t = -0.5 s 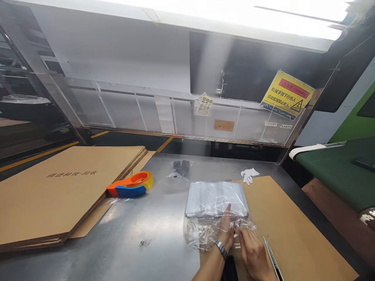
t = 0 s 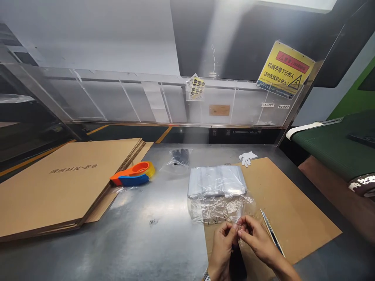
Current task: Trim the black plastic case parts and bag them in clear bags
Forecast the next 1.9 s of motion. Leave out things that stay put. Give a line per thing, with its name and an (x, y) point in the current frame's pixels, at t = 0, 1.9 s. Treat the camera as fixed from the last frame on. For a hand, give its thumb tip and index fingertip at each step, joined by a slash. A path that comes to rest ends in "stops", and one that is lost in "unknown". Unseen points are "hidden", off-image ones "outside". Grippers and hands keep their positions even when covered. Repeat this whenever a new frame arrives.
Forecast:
small clear plastic bag: (240, 214) (233, 256)
left hand: (237, 225)/(236, 233) (221, 253)/(221, 258)

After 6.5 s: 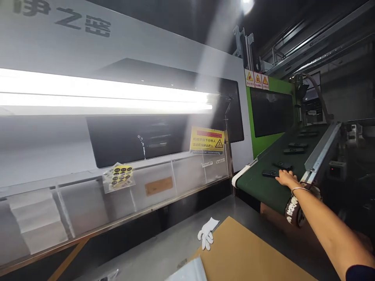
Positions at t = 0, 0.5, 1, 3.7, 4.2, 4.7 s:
black plastic case: (272, 174) outside hidden hidden hidden hidden
right hand: (277, 171)/(279, 173) outside unknown

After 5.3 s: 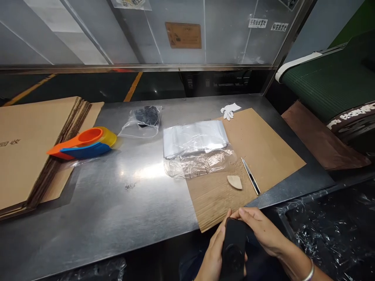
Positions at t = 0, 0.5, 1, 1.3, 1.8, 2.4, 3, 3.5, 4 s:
black plastic case: (234, 250) (235, 255) (236, 255) (233, 254) (235, 254) (231, 250) (212, 226) (209, 228) (212, 242)
left hand: (223, 223)/(225, 213) (224, 230)/(229, 213) (225, 228)/(228, 214) (223, 224)/(226, 213) (225, 225)/(228, 210) (221, 215)/(222, 206) (192, 217)/(190, 201) (192, 213)/(192, 200) (196, 217)/(205, 202)
right hand: (237, 209)/(233, 229) (230, 224)/(234, 231) (234, 219)/(235, 231) (239, 221)/(229, 224) (238, 243)/(229, 227) (237, 213)/(230, 215) (218, 250)/(217, 233) (226, 214)/(223, 230) (232, 191)/(227, 180)

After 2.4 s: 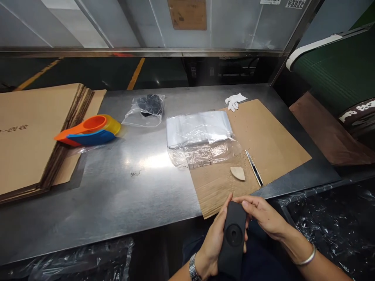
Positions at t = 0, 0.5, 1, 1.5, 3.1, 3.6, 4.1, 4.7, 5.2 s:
black plastic case: (233, 237) (215, 214) (212, 215) (216, 228) (224, 245) (226, 243) (227, 245) (232, 243) (235, 241)
beige wedge-shaped polishing pad: (238, 173) (238, 173) (238, 173) (235, 178) (245, 226) (244, 214) (244, 216) (240, 234) (248, 228)
left hand: (224, 204)/(225, 196) (196, 204)/(193, 189) (196, 201)/(196, 188) (200, 204)/(209, 191) (215, 217)/(230, 209) (214, 216)/(226, 205) (215, 217)/(235, 215) unknown
right hand: (241, 202)/(233, 204) (221, 236)/(220, 220) (230, 203)/(226, 218) (235, 181)/(231, 171) (253, 232)/(232, 227) (251, 224)/(238, 209) (251, 223)/(238, 209) (253, 252)/(233, 239) (254, 239)/(236, 224)

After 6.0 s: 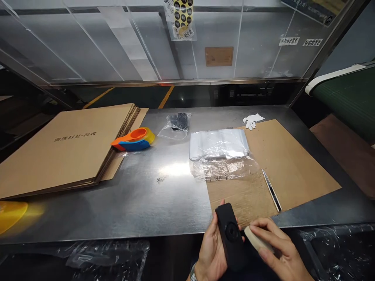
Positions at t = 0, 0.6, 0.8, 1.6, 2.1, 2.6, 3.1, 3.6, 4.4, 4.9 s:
black plastic case: (231, 236) (239, 248) (235, 244) (227, 235) (218, 220) (210, 219) (207, 221) (207, 222) (193, 222) (185, 227)
beige wedge-shaped polishing pad: (257, 240) (241, 206) (251, 194) (255, 193) stops
slim utility knife: (271, 190) (271, 190) (271, 190) (276, 184) (262, 232) (240, 256) (235, 261) (236, 262) (231, 249) (222, 252)
left hand: (220, 213)/(224, 201) (226, 216)/(238, 211) (224, 213)/(233, 206) (229, 220)/(230, 212) (206, 206)/(227, 210) (196, 207)/(218, 207) (191, 212)/(199, 196) (190, 216)/(197, 198) (172, 227)/(179, 203) (163, 239)/(167, 210)
right hand: (261, 252)/(249, 232) (242, 213)/(234, 202) (249, 196)/(246, 185) (276, 187)/(274, 183) (261, 231)/(249, 227) (243, 260)/(243, 272) (235, 265)/outside (236, 264)/(241, 280) (236, 255)/(228, 251) (230, 258)/(221, 240)

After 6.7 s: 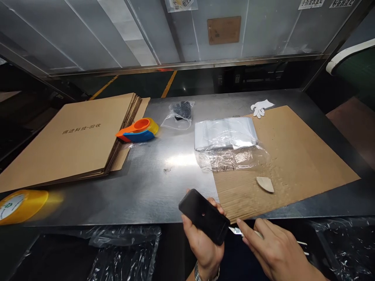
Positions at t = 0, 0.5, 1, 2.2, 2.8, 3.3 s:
black plastic case: (204, 216) (206, 216) (211, 215) (236, 221) (248, 239) (247, 241)
slim utility knife: (249, 234) (249, 234) (249, 231) (246, 238) (256, 210) (264, 200)
left hand: (184, 213)/(197, 193) (188, 210)/(195, 190) (194, 205)/(201, 188) (228, 200)/(245, 215) (239, 211)/(258, 231) (238, 212)/(261, 242)
right hand: (249, 238)/(238, 222) (252, 236)/(240, 223) (249, 230)/(252, 240) (236, 248)/(247, 246) (244, 218)/(240, 201) (252, 199)/(256, 210)

